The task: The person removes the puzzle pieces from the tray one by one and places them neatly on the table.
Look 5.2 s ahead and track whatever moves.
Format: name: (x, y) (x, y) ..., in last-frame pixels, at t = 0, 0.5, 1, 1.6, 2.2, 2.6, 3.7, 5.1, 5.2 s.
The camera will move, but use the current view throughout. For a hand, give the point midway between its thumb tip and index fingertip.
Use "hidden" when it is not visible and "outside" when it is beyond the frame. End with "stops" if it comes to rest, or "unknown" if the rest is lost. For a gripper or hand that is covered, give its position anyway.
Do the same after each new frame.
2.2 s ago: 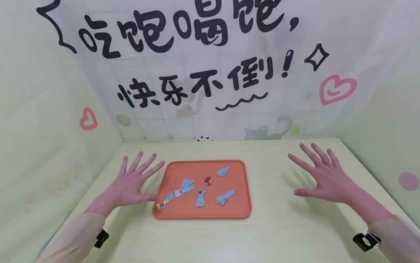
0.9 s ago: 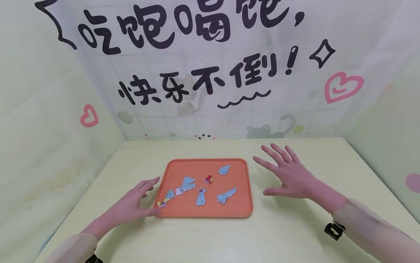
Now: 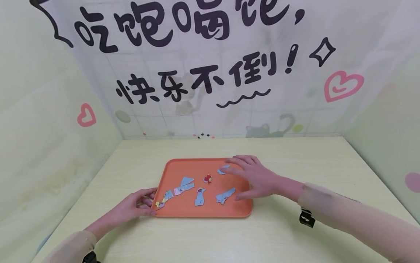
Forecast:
star-shaped blue puzzle piece: (221, 199) (221, 199) (221, 199) (221, 198) (231, 187) (240, 176) (255, 167) stops
right hand: (220, 183) (213, 190) (211, 197) (212, 199) (223, 186) (233, 176) (246, 166) stops

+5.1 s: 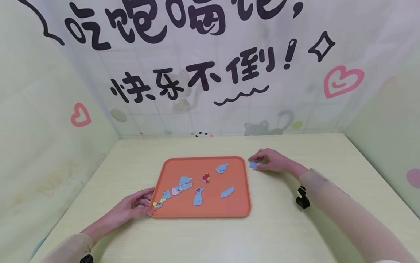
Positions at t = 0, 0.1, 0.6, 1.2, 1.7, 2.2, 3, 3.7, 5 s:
narrow blue strip puzzle piece: (228, 192) (228, 192) (228, 192) (228, 192) (228, 192) (227, 193) (232, 187) (250, 167) (269, 164)
right hand: (245, 164) (245, 164) (234, 162) (223, 176) (219, 188) (219, 193) (225, 186) (244, 167) (261, 164)

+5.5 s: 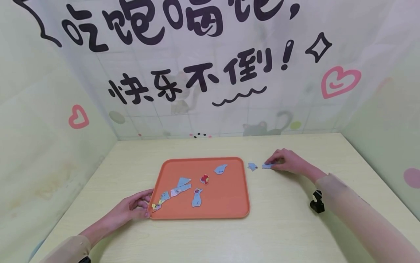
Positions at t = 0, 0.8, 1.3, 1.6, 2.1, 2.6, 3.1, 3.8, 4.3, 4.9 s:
right hand: (261, 166) (261, 165) (260, 165) (249, 160) (218, 163) (194, 181) (191, 191) (192, 193) (192, 195) (195, 195)

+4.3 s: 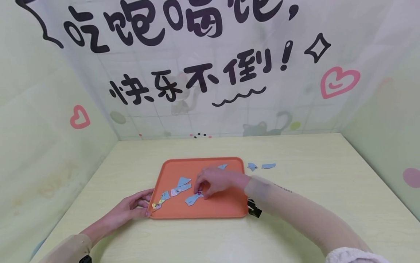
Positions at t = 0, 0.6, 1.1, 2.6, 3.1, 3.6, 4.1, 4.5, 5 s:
long blue puzzle piece with red spot: (194, 198) (195, 198) (200, 193) (264, 153) (280, 154) (285, 158) (288, 163) stops
right hand: (192, 195) (195, 195) (198, 190) (261, 154) (276, 155) (282, 159) (285, 164) stops

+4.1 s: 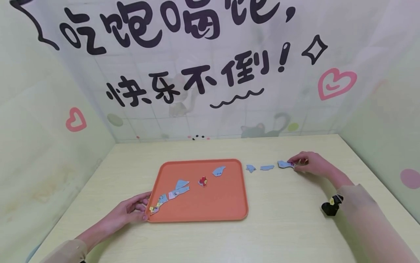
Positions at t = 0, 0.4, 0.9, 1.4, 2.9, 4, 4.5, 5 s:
right hand: (283, 166) (283, 166) (284, 166) (284, 166) (285, 167) (269, 148) (245, 146) (224, 152)

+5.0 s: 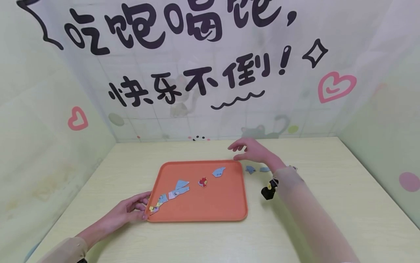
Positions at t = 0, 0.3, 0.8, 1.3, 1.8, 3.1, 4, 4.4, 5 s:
leaf-shaped blue puzzle piece: (219, 172) (219, 172) (219, 172) (219, 172) (219, 173) (229, 161) (278, 143) (292, 143) (308, 149)
right hand: (224, 153) (215, 157) (207, 165) (210, 171) (209, 173) (220, 161) (268, 145) (283, 144) (299, 150)

